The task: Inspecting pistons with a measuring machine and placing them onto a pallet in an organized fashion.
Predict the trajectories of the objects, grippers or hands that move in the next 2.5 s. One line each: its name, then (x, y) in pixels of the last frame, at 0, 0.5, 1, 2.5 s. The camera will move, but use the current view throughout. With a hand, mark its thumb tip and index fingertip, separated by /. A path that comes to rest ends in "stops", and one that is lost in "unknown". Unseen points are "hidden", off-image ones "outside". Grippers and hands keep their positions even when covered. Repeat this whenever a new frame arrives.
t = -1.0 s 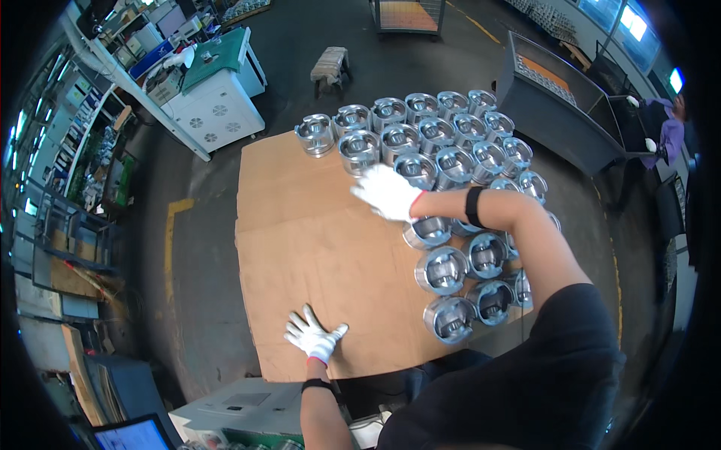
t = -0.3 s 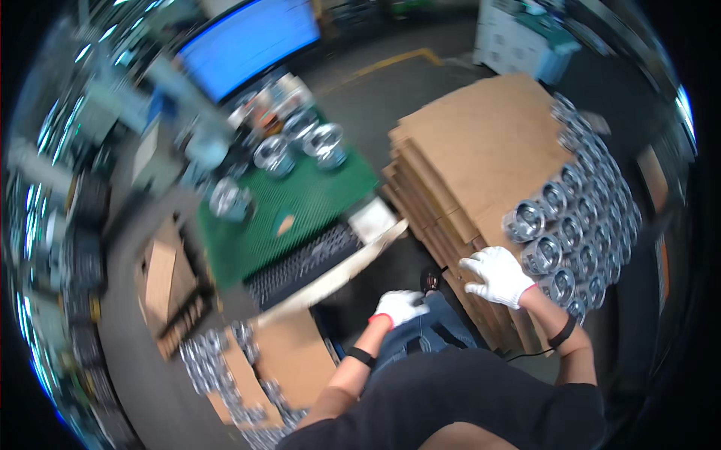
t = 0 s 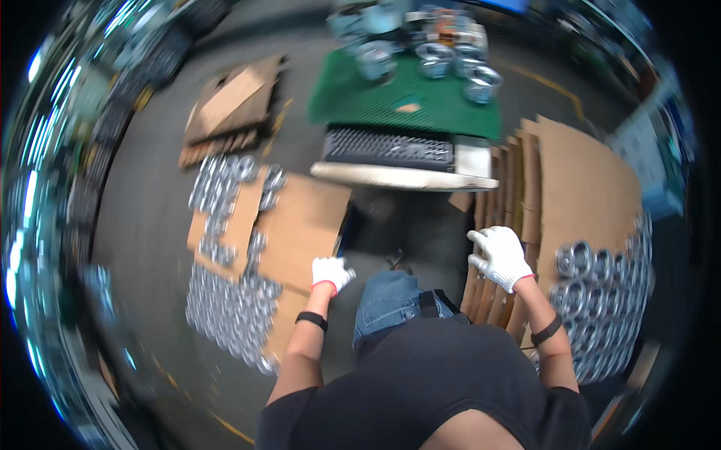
shiny metal piston: (264, 307) (264, 307) (264, 307) (273, 340)
left hand: (356, 274)/(345, 268) (347, 338)/(342, 334) (313, 375)/(310, 371) (285, 369)/(280, 362)
right hand: (473, 260)/(474, 239) (431, 315)/(428, 300) (319, 358)/(318, 347) (283, 344)/(285, 342)

